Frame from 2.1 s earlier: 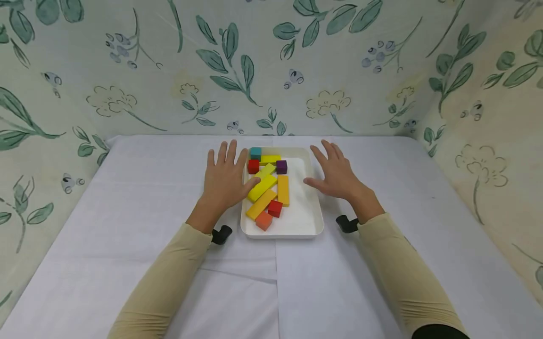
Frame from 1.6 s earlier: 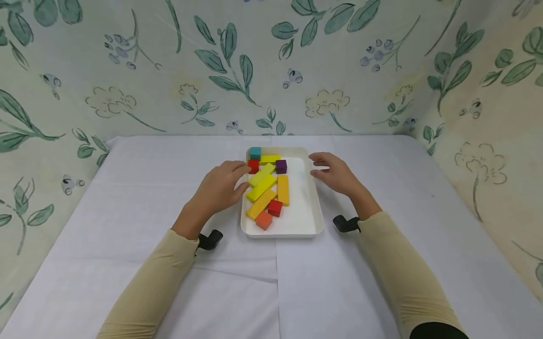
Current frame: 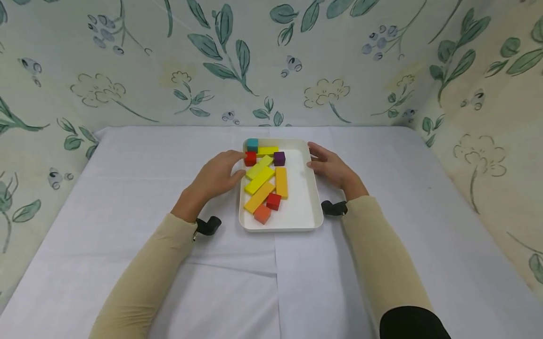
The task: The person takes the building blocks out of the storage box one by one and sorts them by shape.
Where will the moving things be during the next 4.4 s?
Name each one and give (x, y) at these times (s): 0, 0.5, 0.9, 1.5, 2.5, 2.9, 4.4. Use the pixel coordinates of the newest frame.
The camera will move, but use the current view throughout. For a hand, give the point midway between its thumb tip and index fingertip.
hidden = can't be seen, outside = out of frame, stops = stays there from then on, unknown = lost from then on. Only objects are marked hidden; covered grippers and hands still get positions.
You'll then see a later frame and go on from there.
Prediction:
orange cube: (262, 214) (262, 214) (263, 214) (266, 207) (248, 181) (228, 173) (222, 156)
left hand: (250, 166) (268, 194) (268, 215) (274, 211) (255, 182) (233, 172) (226, 154)

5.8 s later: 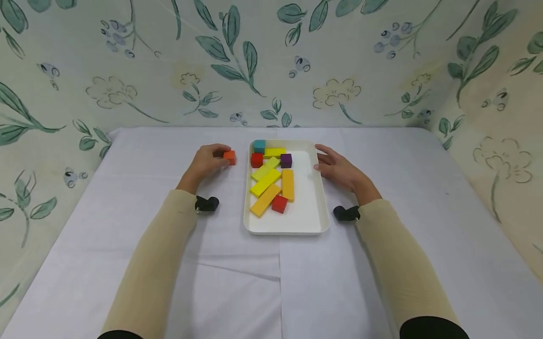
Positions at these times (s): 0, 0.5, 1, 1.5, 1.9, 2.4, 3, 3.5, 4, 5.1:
teal cube: (259, 146) (259, 146) (259, 146) (259, 146) (260, 147) (261, 148) (259, 141) (242, 144) (210, 150) (215, 157)
left hand: (233, 156) (234, 156) (243, 148) (260, 148) (264, 146) (266, 150) (265, 138) (247, 142) (213, 149) (217, 154)

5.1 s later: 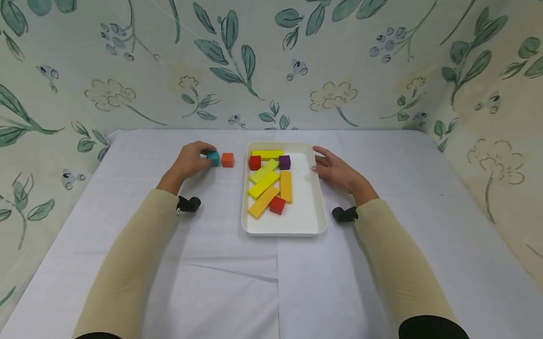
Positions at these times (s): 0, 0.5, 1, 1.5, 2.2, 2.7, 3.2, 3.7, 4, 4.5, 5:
red cube: (255, 163) (255, 163) (255, 163) (255, 163) (255, 163) (256, 161) (257, 160) (258, 150) (261, 155) (241, 162) (200, 170)
left hand: (215, 155) (218, 157) (220, 156) (221, 155) (244, 146) (260, 161) (262, 160) (265, 148) (267, 154) (247, 160) (204, 167)

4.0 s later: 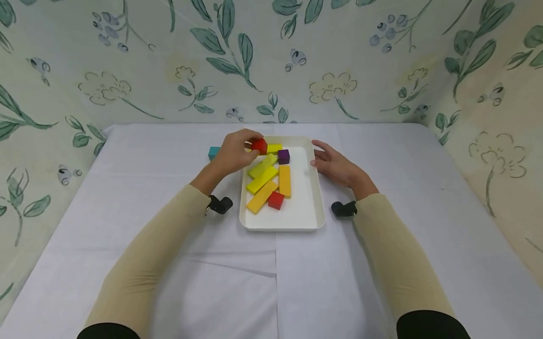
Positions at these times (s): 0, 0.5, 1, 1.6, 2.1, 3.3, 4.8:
red cube: (259, 146) (238, 153) (196, 161) (186, 154) (201, 150) stops
left hand: (265, 145) (244, 150) (200, 158) (189, 150) (204, 146) (205, 135) (288, 153)

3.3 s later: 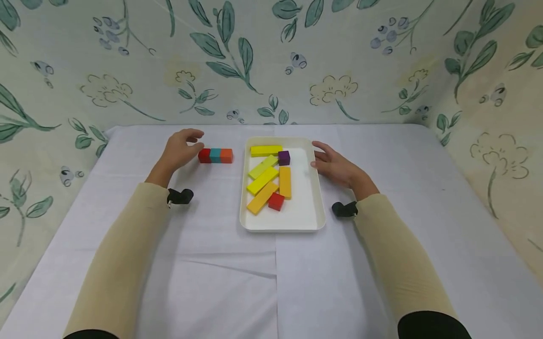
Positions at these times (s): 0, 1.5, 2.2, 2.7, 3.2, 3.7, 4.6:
purple cube: (283, 157) (286, 158) (285, 156) (281, 143) (266, 141) (249, 150) (188, 158)
left hand: (206, 139) (290, 156) (289, 155) (285, 142) (270, 139) (253, 148) (190, 155)

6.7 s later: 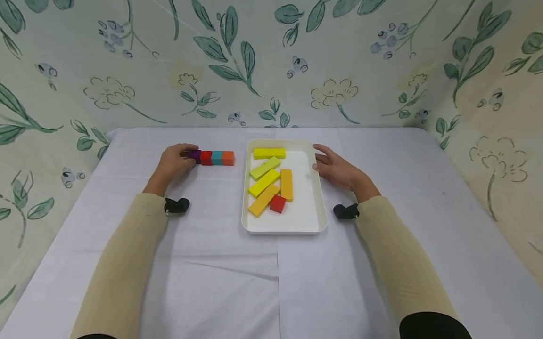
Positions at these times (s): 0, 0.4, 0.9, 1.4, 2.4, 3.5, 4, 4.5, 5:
red cube: (277, 203) (277, 203) (277, 203) (277, 203) (278, 208) (263, 187) (243, 181) (198, 164) (173, 160)
left hand: (198, 154) (199, 155) (193, 147) (230, 148) (288, 211) (272, 188) (251, 181) (204, 164) (177, 157)

